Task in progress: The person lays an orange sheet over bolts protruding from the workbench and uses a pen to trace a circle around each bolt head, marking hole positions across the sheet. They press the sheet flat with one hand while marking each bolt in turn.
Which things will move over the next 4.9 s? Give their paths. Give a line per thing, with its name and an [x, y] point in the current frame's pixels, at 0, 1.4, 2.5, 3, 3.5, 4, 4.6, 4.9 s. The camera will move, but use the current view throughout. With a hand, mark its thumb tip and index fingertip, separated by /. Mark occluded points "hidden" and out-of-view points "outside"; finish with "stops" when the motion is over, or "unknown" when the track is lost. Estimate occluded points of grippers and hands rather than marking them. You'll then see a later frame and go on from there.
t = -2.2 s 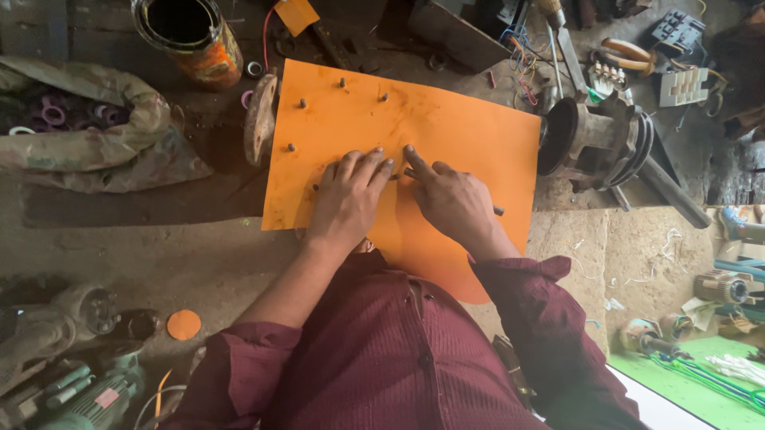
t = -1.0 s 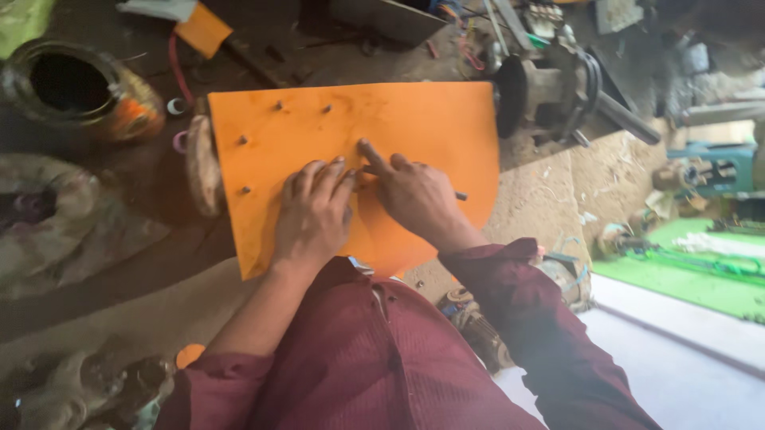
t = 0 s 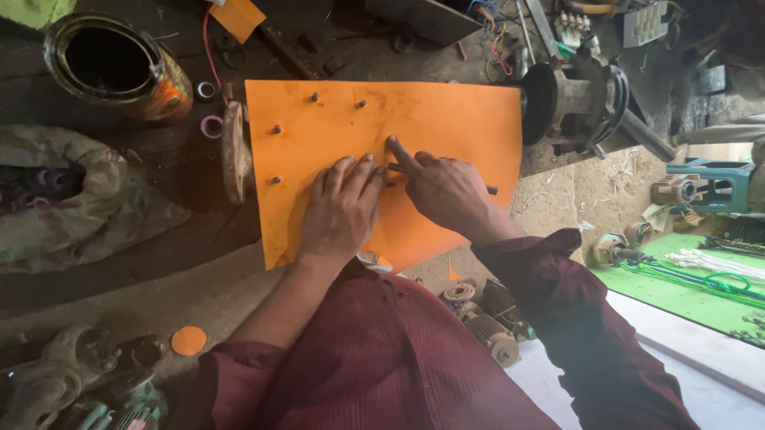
dark metal pen-like rod: [442, 178] [440, 173] [471, 190] [474, 203] [453, 142] [442, 126] [423, 129] [419, 131]
left hand: [373, 198]/[377, 169] [373, 161]/[382, 137] [385, 132]/[382, 119] [392, 142]/[394, 133] [394, 138]/[384, 124] [393, 137]/[381, 125] [392, 139]/[377, 130] [392, 143]/[379, 135]
right hand: [410, 184]/[394, 134] [411, 182]/[394, 139] [455, 201]/[462, 188] [465, 209]/[479, 176] [447, 137]/[475, 133] [439, 119]/[460, 111] [422, 132]/[430, 122] [420, 134]/[430, 128]

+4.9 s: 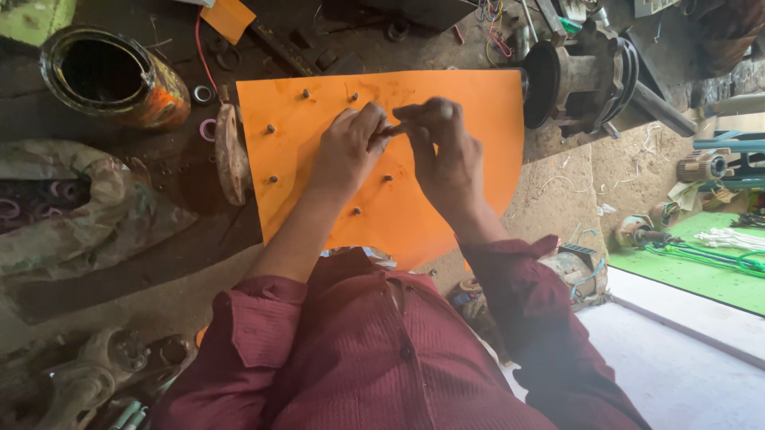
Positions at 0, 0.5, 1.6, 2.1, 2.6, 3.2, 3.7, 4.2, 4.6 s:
dark metal pen-like rod: [414, 121] [414, 115] [423, 139] [418, 142] [420, 140] [411, 131] [466, 168] [461, 198] [476, 203]
left hand: [390, 135]/[376, 127] [391, 133]/[377, 124] [386, 134]/[376, 116] [387, 133]/[375, 114] [387, 130]/[376, 114] [388, 127]/[378, 104] [417, 124]/[380, 130] [408, 131]/[385, 123] [414, 127]/[376, 129]
right hand: [415, 124]/[424, 117] [414, 114]/[422, 107] [392, 138]/[395, 124] [393, 129]/[397, 118] [396, 132]/[393, 126] [385, 120]/[400, 118] [458, 176]/[459, 164] [453, 208]/[455, 195] [466, 214]/[467, 200]

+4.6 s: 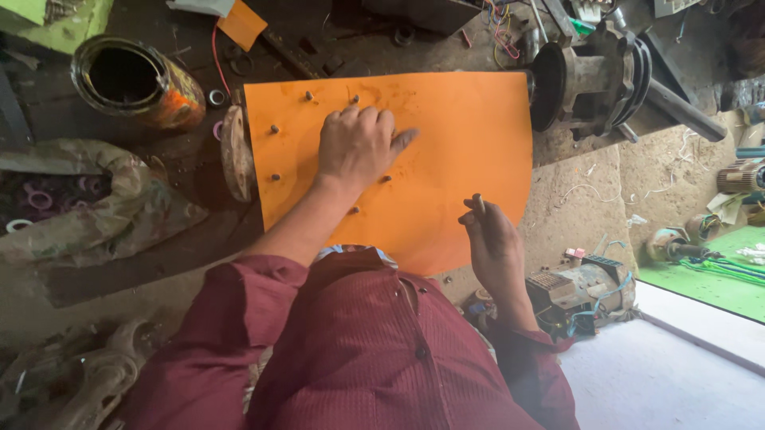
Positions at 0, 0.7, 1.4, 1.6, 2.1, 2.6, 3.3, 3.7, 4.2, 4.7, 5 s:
dark metal pen-like rod: [480, 207] [487, 215] [493, 213] [492, 214] [481, 200] [403, 131] [421, 141] [422, 141] [418, 150] stops
left hand: [417, 129]/[380, 132] [393, 130]/[389, 114] [413, 113]/[375, 118] [406, 119]/[382, 107] [412, 126]/[395, 107] [390, 126]/[391, 109] [390, 126]/[378, 120] [391, 128]/[384, 118] [387, 133]/[383, 125] [385, 143]/[380, 132] [379, 140]/[380, 131]
right hand: [470, 217]/[472, 203] [477, 225]/[477, 211] [486, 223]/[484, 210] [485, 224]/[483, 210] [463, 202]/[470, 185] [356, 114]/[380, 113] [392, 129]/[365, 122] [395, 132]/[372, 122] [381, 126]/[394, 125] [393, 129]/[394, 120] [390, 127]/[397, 121]

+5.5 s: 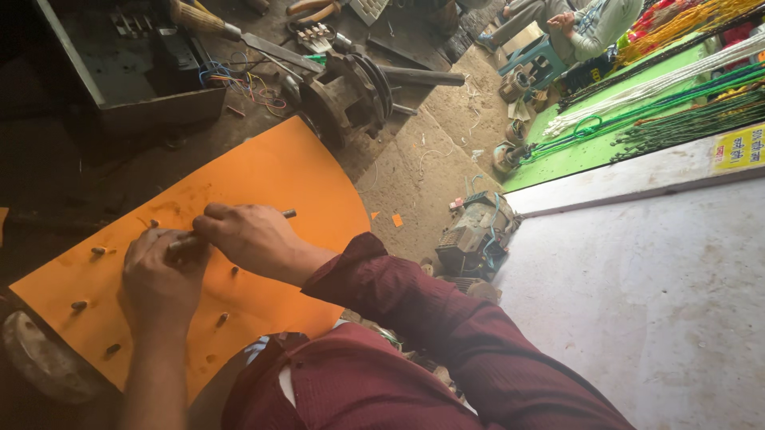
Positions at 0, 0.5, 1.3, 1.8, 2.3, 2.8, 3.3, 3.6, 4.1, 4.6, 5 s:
dark metal pen-like rod: [233, 231] [235, 232] [230, 232] [227, 232] [248, 218] [349, 253] [357, 251] [357, 249] [365, 247] [362, 228] [349, 232]
left hand: [205, 241]/[187, 242] [202, 240]/[195, 232] [205, 237]/[196, 233] [203, 238]/[190, 234] [206, 233]/[190, 238] [208, 224]/[185, 249] [200, 225]/[180, 256] [202, 222]/[174, 254] [204, 208]/[187, 232] [216, 189]/[198, 211] [196, 240]/[176, 246]
right hand: [205, 238]/[194, 230] [205, 232]/[210, 224] [212, 229]/[212, 220] [209, 233]/[203, 220] [226, 230]/[235, 209] [343, 265]/[345, 255] [353, 261]/[350, 252] [354, 261]/[352, 251] [363, 259]/[362, 251] [357, 238]/[355, 230] [348, 241]/[345, 234]

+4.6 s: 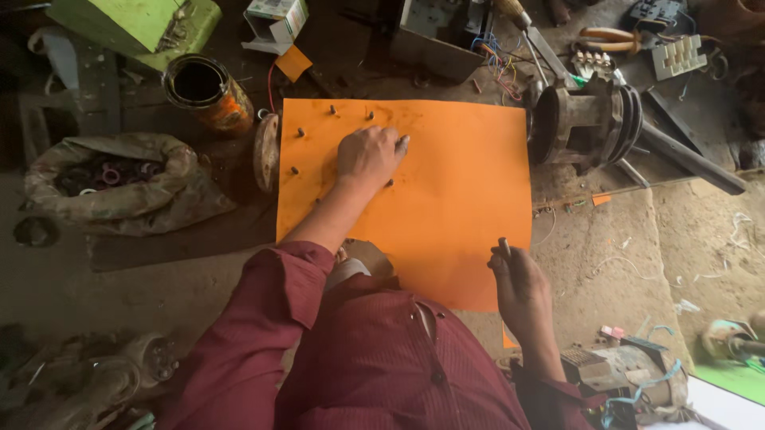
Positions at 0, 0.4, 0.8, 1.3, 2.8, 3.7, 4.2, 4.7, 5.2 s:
dark metal pen-like rod: [506, 250] [493, 234] [413, 193] [391, 174] [386, 164] [387, 165] [377, 164] [387, 160] [383, 173]
left hand: [418, 131]/[395, 140] [378, 154]/[363, 149] [355, 250]/[365, 217] [356, 247]/[382, 224] [361, 247]/[374, 222] [357, 252]/[369, 225] stops
right hand: [494, 254]/[497, 247] [486, 241]/[488, 233] [412, 195]/[446, 149] [391, 174]/[407, 139] [390, 181]/[390, 134] [390, 170]/[405, 132] [381, 171]/[400, 128] [386, 168]/[409, 125] [382, 183]/[403, 137]

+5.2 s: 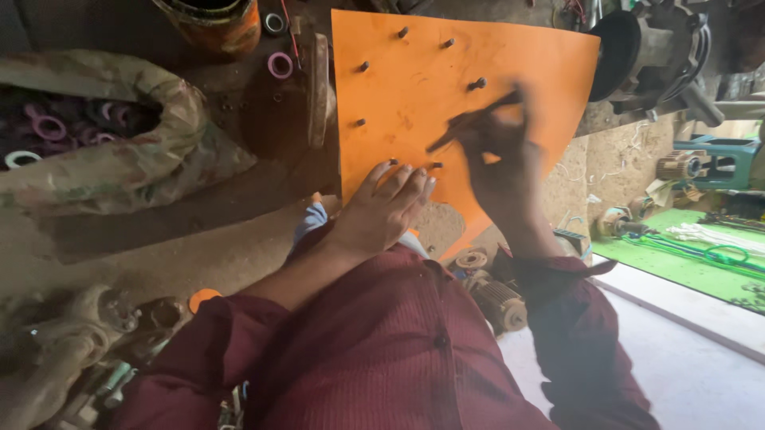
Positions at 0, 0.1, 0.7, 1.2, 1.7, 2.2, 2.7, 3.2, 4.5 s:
dark metal pen-like rod: [473, 121] [460, 124] [497, 112] [487, 112] [469, 113] [448, 116] [435, 109] [425, 100] [428, 105]
left hand: [416, 203]/[429, 175] [414, 208]/[428, 180] [412, 207]/[427, 177] [389, 206]/[406, 178] [390, 203]/[408, 177] [392, 202]/[406, 175] [392, 199]/[400, 173] [391, 196]/[401, 167] [382, 206]/[377, 162]
right hand: [464, 130]/[514, 80] [455, 140]/[491, 82] [491, 121]/[564, 78] [480, 120]/[504, 94] [451, 124]/[456, 118] [442, 129]/[472, 83] [437, 127]/[476, 65] [426, 116]/[458, 46] [422, 118]/[462, 65]

